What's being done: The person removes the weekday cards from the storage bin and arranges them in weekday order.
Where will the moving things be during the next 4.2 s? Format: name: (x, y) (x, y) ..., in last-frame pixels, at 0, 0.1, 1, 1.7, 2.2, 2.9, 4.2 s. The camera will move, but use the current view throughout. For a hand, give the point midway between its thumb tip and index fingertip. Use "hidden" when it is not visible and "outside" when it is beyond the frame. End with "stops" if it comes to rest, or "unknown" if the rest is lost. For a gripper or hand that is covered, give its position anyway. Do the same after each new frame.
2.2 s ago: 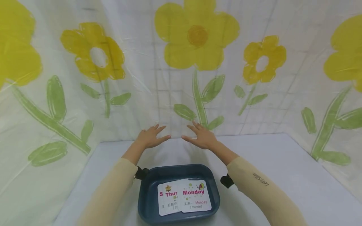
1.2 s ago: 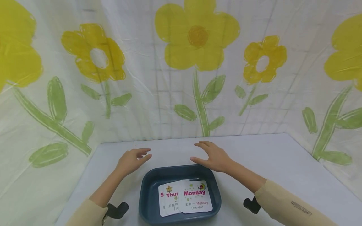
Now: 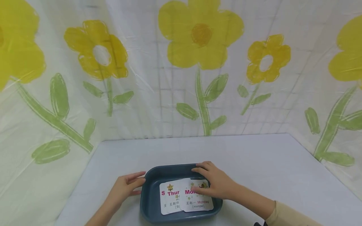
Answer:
Monday card: (196, 195) (196, 195) (197, 195) (196, 195) (196, 194) (192, 191) (214, 170)
left hand: (143, 177) (143, 178) (144, 184) stops
right hand: (189, 180) (188, 182) (184, 197) (185, 199) (184, 197) (180, 194) (204, 174)

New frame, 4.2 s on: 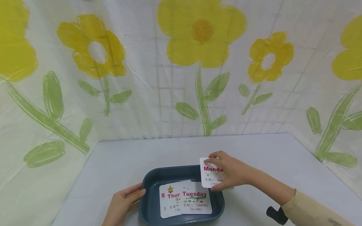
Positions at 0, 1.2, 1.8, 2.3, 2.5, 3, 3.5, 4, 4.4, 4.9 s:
Monday card: (215, 172) (225, 161) (219, 155) stops
right hand: (205, 176) (217, 164) (211, 159) (210, 156) (209, 156) (209, 156) (210, 155) (211, 157) (216, 161) (217, 166)

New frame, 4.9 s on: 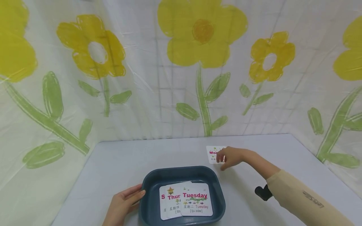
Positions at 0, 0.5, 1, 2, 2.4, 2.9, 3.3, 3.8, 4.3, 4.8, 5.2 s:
right hand: (217, 167) (214, 165) (200, 172) (188, 192) (185, 199) (183, 202) (183, 205) (182, 205) (183, 206) (183, 201) (183, 198)

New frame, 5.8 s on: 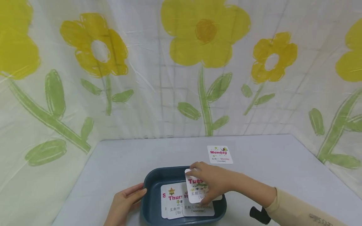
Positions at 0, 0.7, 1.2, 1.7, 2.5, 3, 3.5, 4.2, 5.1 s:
Tuesday card: (203, 185) (224, 172) (240, 169) (245, 172) (247, 159) (245, 154) stops
right hand: (189, 190) (212, 177) (227, 173) (233, 175) (237, 161) (235, 156) (234, 156) (234, 157) (244, 160)

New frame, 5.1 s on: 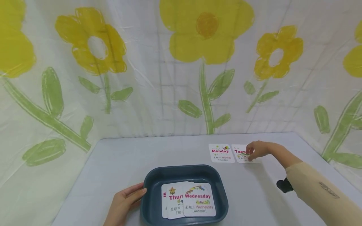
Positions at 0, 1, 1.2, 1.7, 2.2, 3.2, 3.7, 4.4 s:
right hand: (246, 159) (229, 164) (222, 163) (202, 169) (190, 182) (186, 196) (184, 203) (184, 205)

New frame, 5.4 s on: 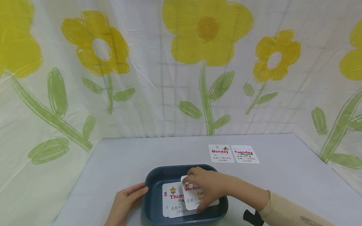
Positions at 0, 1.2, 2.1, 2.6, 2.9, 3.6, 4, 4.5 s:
Wednesday card: (200, 191) (240, 180) (252, 176) (272, 163) (273, 160) (268, 155) stops
right hand: (186, 198) (228, 185) (240, 181) (260, 167) (262, 162) (257, 157) stops

